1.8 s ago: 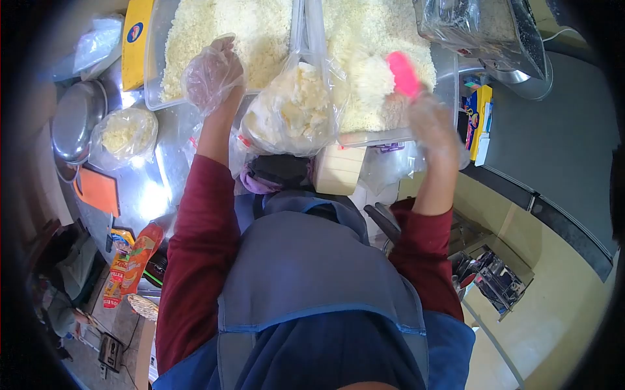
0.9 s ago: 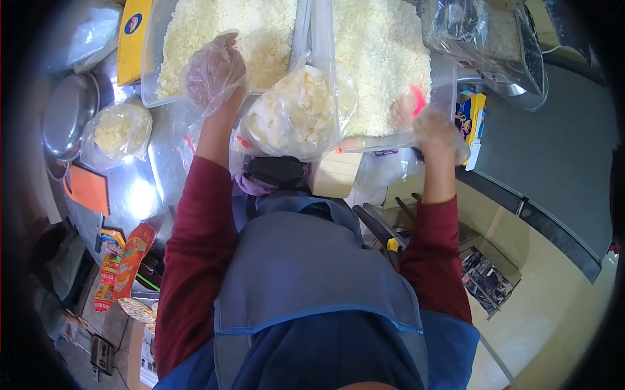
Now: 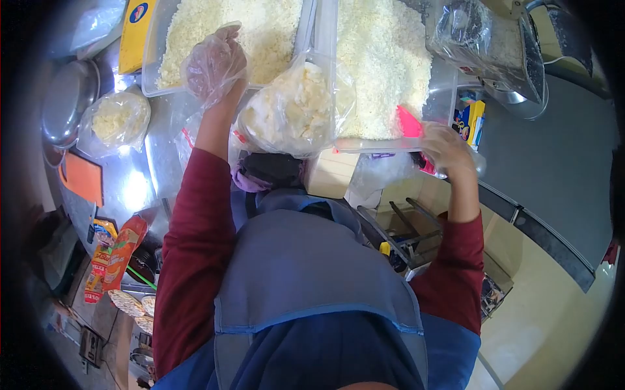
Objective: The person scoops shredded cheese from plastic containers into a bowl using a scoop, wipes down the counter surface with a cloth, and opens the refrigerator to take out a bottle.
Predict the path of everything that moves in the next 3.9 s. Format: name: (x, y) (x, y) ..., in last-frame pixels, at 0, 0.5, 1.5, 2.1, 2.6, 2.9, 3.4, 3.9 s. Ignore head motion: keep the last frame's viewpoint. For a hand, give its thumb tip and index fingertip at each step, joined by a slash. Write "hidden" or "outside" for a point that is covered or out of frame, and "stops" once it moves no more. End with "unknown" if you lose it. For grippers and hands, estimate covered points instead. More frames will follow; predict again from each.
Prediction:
pink plastic scoop: (410, 124) (403, 80) (400, 67) (394, 75) (430, 86) (394, 46) (396, 66) (406, 81)
left hand: (232, 41)/(237, 29) (228, 40)/(231, 28) (250, 58)/(250, 44) (380, 176)/(376, 175) (377, 138)/(388, 147) (407, 177)/(400, 171) (402, 107)/(399, 94) (379, 110)/(375, 90)
right hand: (427, 145)/(424, 141) (414, 99)/(414, 82) (414, 89)/(413, 84) (415, 104)/(424, 87) (431, 111)/(442, 92) (405, 72)/(404, 56) (417, 96)/(406, 80) (420, 105)/(418, 89)

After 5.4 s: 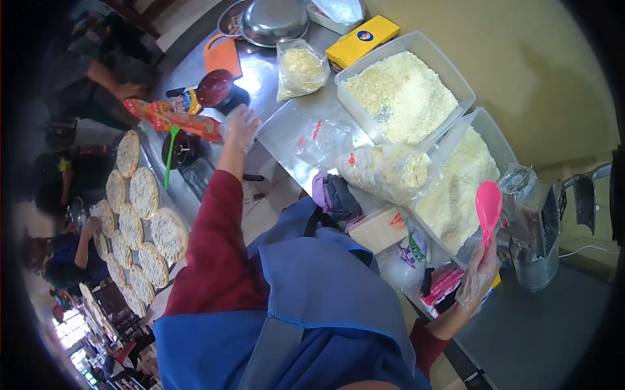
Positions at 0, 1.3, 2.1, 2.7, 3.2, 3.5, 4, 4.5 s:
pink plastic scoop: (488, 208) (393, 91) (386, 118) (414, 48) (426, 86) (406, 115) (383, 115) (414, 51)
red and black bowl: (215, 89) (262, 13) (351, 21) (355, 16) (355, 22) (357, 26) (353, 21) (353, 17)
left hand: (243, 105)/(246, 107) (242, 40)/(243, 37) (336, 39)/(342, 37) (350, 34)/(341, 24) (343, 38)/(338, 32) (343, 43)/(339, 37) (341, 38)/(336, 32) (344, 36)/(338, 29)
right hand: (484, 243)/(493, 228) (405, 94)/(407, 99) (385, 118)/(383, 119) (422, 58)/(423, 51) (440, 101)/(440, 92) (420, 123)/(427, 127) (386, 121)/(386, 125) (418, 64)/(422, 62)

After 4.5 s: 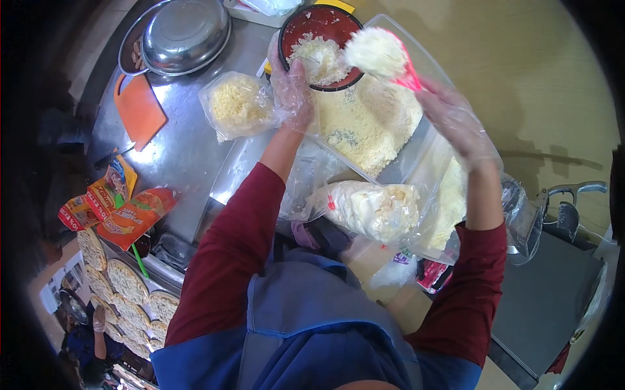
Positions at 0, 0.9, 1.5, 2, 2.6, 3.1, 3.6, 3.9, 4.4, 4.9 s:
pink plastic scoop: (402, 70) (346, 119) (412, 85) (398, 43) (347, 106) (397, 105) (363, 41) (411, 85) (374, 146) (400, 112)
red and black bowl: (321, 47) (315, 48) (318, 45) (313, 43) (315, 45) (316, 43) (335, 57) (323, 61) (315, 64) (318, 66)
left hand: (296, 59)/(281, 41) (286, 63)/(273, 50) (289, 58)/(276, 46) (286, 54)/(273, 40) (294, 65)/(273, 52) (290, 56)/(276, 47) (299, 45)/(312, 50) (288, 60)/(299, 58) (284, 66)/(293, 60) (291, 68)/(286, 58)
right hand: (412, 97)/(411, 83) (351, 120)/(353, 113) (417, 104)/(413, 104) (417, 71)/(416, 50) (346, 115)/(347, 106) (405, 115)/(401, 116) (399, 90)/(395, 49) (434, 106)/(433, 104) (394, 151)/(395, 148) (423, 131)/(423, 124)

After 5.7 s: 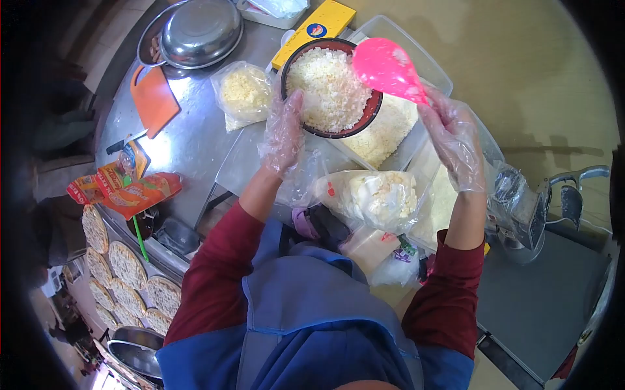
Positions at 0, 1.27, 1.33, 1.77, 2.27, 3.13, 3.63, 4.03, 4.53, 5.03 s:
pink plastic scoop: (390, 71) (382, 104) (382, 100) (363, 98) (383, 115) (407, 139) (416, 138) (418, 138) (429, 151) (420, 143)
red and black bowl: (331, 88) (239, 124) (214, 127) (185, 143) stops
left hand: (295, 90)/(293, 80) (197, 139)/(212, 126) (183, 147)/(196, 131) (177, 159)/(183, 157) (271, 108)/(266, 82) (351, 98)/(357, 95) (362, 86)/(364, 90) (357, 125)/(354, 122) (353, 128)/(352, 126) (360, 116)/(361, 117)
right hand: (416, 112)/(410, 92) (404, 128)/(403, 103) (402, 129)/(401, 104) (357, 161)/(355, 138) (393, 138)/(401, 116) (412, 114)/(408, 97) (415, 190)/(421, 167) (432, 181)/(435, 164) (438, 192)/(442, 176) (434, 184)/(437, 166)

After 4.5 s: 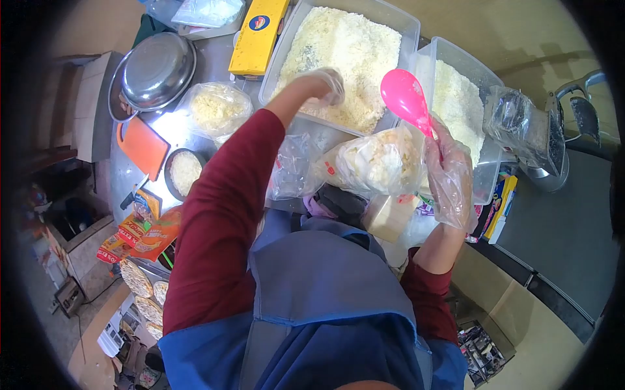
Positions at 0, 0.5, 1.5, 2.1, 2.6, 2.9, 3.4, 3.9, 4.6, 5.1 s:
pink plastic scoop: (407, 99) (394, 94) (345, 53) (350, 53) (347, 51) (349, 69) (316, 62) (322, 65) (380, 37) (373, 34)
left hand: (333, 100)/(331, 98) (331, 87)/(334, 87) (290, 139)/(284, 123) (316, 131)/(310, 122) (316, 131)/(312, 122) unknown
right hand: (431, 141)/(431, 121) (423, 133)/(422, 113) (360, 61)/(364, 63) (368, 57)/(369, 52) (366, 59)/(372, 62) (374, 74)/(372, 72) (333, 58)/(339, 59) (339, 57)/(345, 59) (393, 50)/(397, 50) (383, 50)/(387, 46)

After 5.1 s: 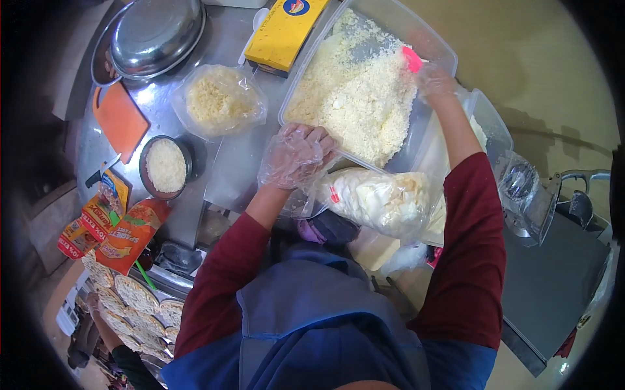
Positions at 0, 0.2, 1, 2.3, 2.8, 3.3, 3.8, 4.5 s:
pink plastic scoop: (412, 59) (398, 92) (404, 114) (341, 47) (357, 76) (365, 94) (368, 122) (431, 145)
left hand: (330, 154)/(331, 145) (332, 153)/(331, 144) (330, 154)/(332, 144) (330, 156)/(331, 146) (329, 156)/(330, 146) (329, 155)/(330, 145) (329, 144)/(335, 129) (332, 131)/(332, 129)
right hand: (417, 81)/(421, 76) (419, 106)/(422, 99) (426, 107)/(429, 105) (361, 63)/(365, 59) (377, 92)/(381, 86) (388, 106)/(388, 109) (401, 133)/(404, 126) (454, 172)/(453, 164)

